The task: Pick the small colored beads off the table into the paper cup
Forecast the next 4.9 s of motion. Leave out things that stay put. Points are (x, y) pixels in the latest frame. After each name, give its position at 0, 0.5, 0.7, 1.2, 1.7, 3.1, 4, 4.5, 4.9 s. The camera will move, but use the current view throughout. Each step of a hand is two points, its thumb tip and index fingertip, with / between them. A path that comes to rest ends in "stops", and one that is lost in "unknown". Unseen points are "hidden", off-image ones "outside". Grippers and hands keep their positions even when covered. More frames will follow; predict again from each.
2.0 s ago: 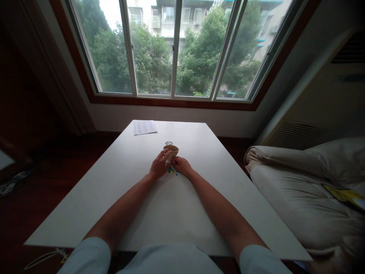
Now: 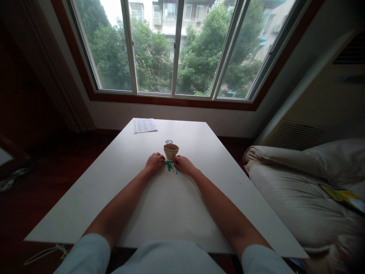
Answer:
right hand: (176, 165)/(174, 163) (176, 164)/(174, 164) (176, 164)/(174, 164) (176, 163)/(173, 163) (174, 153)/(172, 154) (180, 157)/(179, 157) (180, 157)/(178, 157) (178, 158)/(177, 159) (172, 161)/(172, 161)

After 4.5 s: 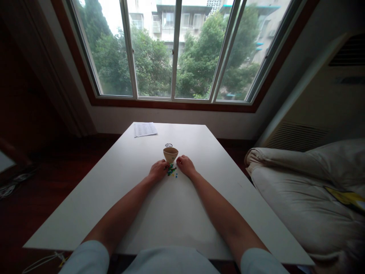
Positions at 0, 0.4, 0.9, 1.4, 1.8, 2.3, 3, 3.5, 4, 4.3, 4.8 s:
right hand: (179, 161)/(177, 163) (172, 164)/(172, 164) (171, 167)/(171, 167) (172, 165)/(172, 165) (172, 163)/(172, 165) (173, 165)/(171, 167) (173, 163)/(169, 163) (172, 158)/(168, 152) (173, 158)/(171, 148) (174, 159)/(172, 150) (175, 158)/(171, 154)

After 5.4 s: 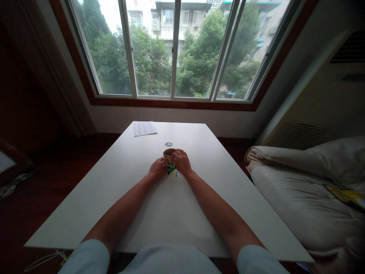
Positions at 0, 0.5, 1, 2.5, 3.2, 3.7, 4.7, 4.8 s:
left hand: (167, 166)/(170, 164) (167, 166)/(170, 164) (167, 166)/(169, 164) (172, 160)/(166, 148) (170, 159)/(166, 151) (170, 160)/(166, 154) (171, 163)/(166, 150) (171, 162)/(166, 150)
right hand: (172, 157)/(172, 158) (173, 156)/(171, 158) (173, 156)/(171, 157) (171, 158)/(168, 150) (172, 157)/(170, 148) (172, 157)/(171, 148) (172, 158)/(170, 154) (173, 157)/(170, 153)

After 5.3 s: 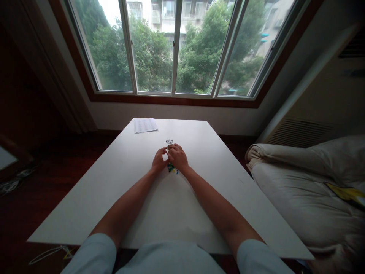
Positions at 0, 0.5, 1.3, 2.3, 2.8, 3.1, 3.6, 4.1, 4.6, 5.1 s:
left hand: (170, 158)/(167, 148) (169, 159)/(167, 147) (170, 158)/(169, 149) (165, 167)/(166, 165) (165, 165)/(166, 166) (162, 165)/(164, 165) stops
right hand: (169, 154)/(168, 153) (167, 153)/(166, 155) (168, 154)/(167, 153) (177, 164)/(175, 163) (176, 163)/(174, 164) (177, 162)/(174, 163) (177, 164)/(176, 164) (177, 162)/(176, 161) (179, 160)/(177, 160) (175, 163)/(176, 163)

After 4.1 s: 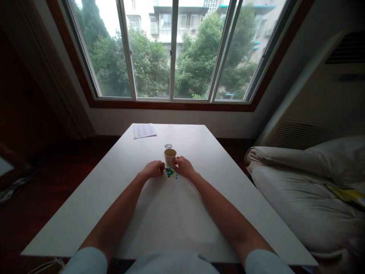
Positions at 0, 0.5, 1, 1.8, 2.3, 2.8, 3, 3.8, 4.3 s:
left hand: (161, 172)/(163, 171) (160, 170)/(163, 170) (160, 171)/(163, 171) (162, 171)/(164, 172) (163, 168)/(164, 168) (162, 157)/(165, 157) (163, 156)/(165, 156) (168, 152)/(168, 148) (163, 154)/(166, 152)
right hand: (176, 166)/(175, 165) (178, 164)/(176, 164) (174, 167)/(174, 168) (178, 164)/(176, 165) (180, 154)/(176, 153) (176, 154)/(175, 148) (179, 153)/(177, 149) (183, 154)/(180, 153) (173, 166)/(170, 165)

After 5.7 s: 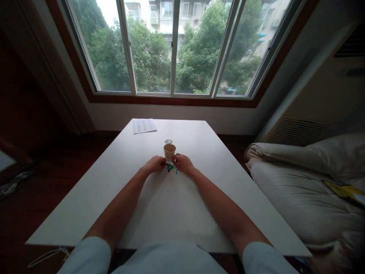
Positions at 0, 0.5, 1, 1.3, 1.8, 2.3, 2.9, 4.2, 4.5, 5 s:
left hand: (164, 165)/(165, 167) (164, 164)/(165, 165) (162, 159)/(163, 160) (163, 149)/(163, 149) (168, 147)/(169, 147) (159, 152)/(160, 151) (162, 159)/(165, 155) (164, 163)/(166, 163) stops
right hand: (175, 161)/(173, 162) (177, 150)/(176, 149) (177, 148)/(176, 148) (186, 150)/(184, 150) (183, 153)/(181, 153) (178, 157)/(176, 157) (179, 167)/(177, 167) (174, 167)/(173, 168) stops

